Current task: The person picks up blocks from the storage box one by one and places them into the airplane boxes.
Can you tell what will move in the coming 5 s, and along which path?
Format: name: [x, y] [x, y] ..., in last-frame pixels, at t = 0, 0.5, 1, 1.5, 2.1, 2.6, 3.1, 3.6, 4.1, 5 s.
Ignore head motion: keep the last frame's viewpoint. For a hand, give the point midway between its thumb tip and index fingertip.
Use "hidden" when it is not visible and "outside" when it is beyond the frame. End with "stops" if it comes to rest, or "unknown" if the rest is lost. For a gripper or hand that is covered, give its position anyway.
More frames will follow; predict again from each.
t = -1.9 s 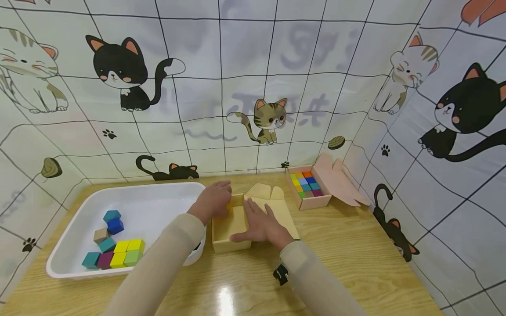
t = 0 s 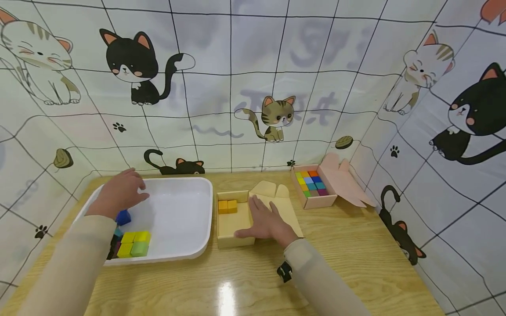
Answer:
dark blue block: [123, 218] [123, 218] [126, 218] [129, 213] [177, 189] [221, 189] [240, 200] [243, 204] stops
left hand: [149, 196] [122, 217] [122, 221] [128, 215] [176, 190] [220, 190] [240, 200] [242, 203] [244, 204] [197, 180]

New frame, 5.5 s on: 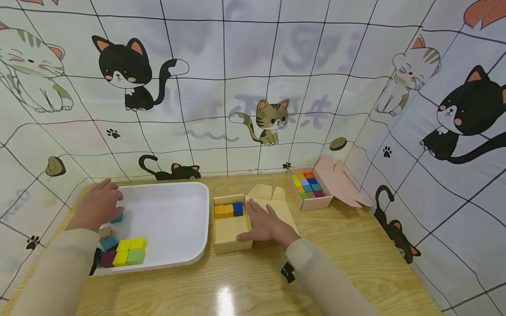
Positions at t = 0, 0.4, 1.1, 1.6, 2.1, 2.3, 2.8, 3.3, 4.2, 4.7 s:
teal block: [118, 218] [117, 215] [119, 216] [139, 202] [185, 193] [202, 194] [222, 214] [222, 221] stops
left hand: [126, 206] [116, 213] [115, 216] [138, 204] [187, 195] [204, 196] [223, 215] [222, 220] [220, 208] [165, 200]

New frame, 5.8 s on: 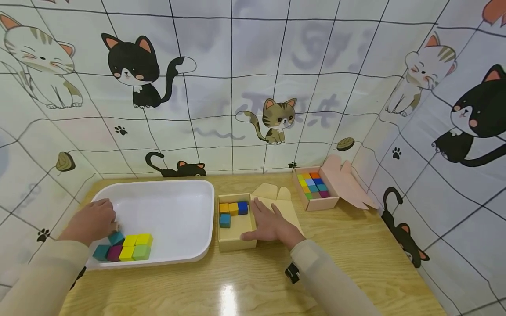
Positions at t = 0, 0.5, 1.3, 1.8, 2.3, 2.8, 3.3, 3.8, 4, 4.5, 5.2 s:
tan wooden block: [115, 226] [116, 224] [173, 196] [216, 198] [236, 213] [237, 220] [237, 222] [236, 221] [236, 221] stops
left hand: [117, 228] [116, 223] [174, 197] [219, 199] [240, 210] [238, 214] [240, 216] [238, 214] [238, 212] [199, 198] [136, 212]

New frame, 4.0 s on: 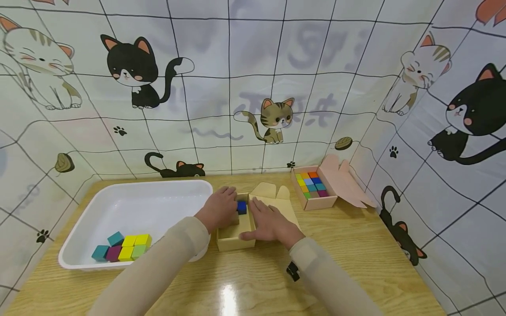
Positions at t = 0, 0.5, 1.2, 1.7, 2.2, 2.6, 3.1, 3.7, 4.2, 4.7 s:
yellow block: [142, 240] [142, 240] [142, 240] [142, 240] [142, 240] [142, 240] [143, 238] [142, 238] [146, 229] [160, 216]
left hand: [237, 211] [198, 198] [135, 212] [138, 227] [144, 238] [146, 240] [144, 240] [146, 241] [147, 233] [159, 221]

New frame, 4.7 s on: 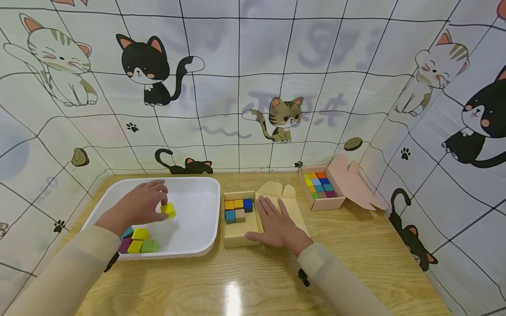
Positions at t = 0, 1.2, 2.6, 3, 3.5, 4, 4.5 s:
yellow block: [168, 211] [244, 205] [250, 214] stops
left hand: [168, 216] [246, 206] [254, 212] [247, 206] [185, 187] [138, 214] [128, 232]

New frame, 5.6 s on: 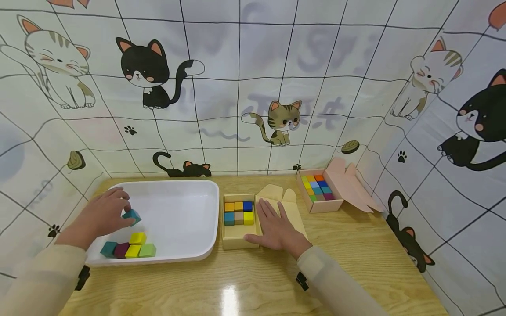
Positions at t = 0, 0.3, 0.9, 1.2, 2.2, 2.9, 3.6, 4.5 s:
teal block: [132, 216] [151, 209] [214, 207] [230, 215] [233, 224] stops
left hand: [135, 220] [155, 212] [218, 209] [231, 216] [236, 221] [235, 219] [190, 199] [141, 241]

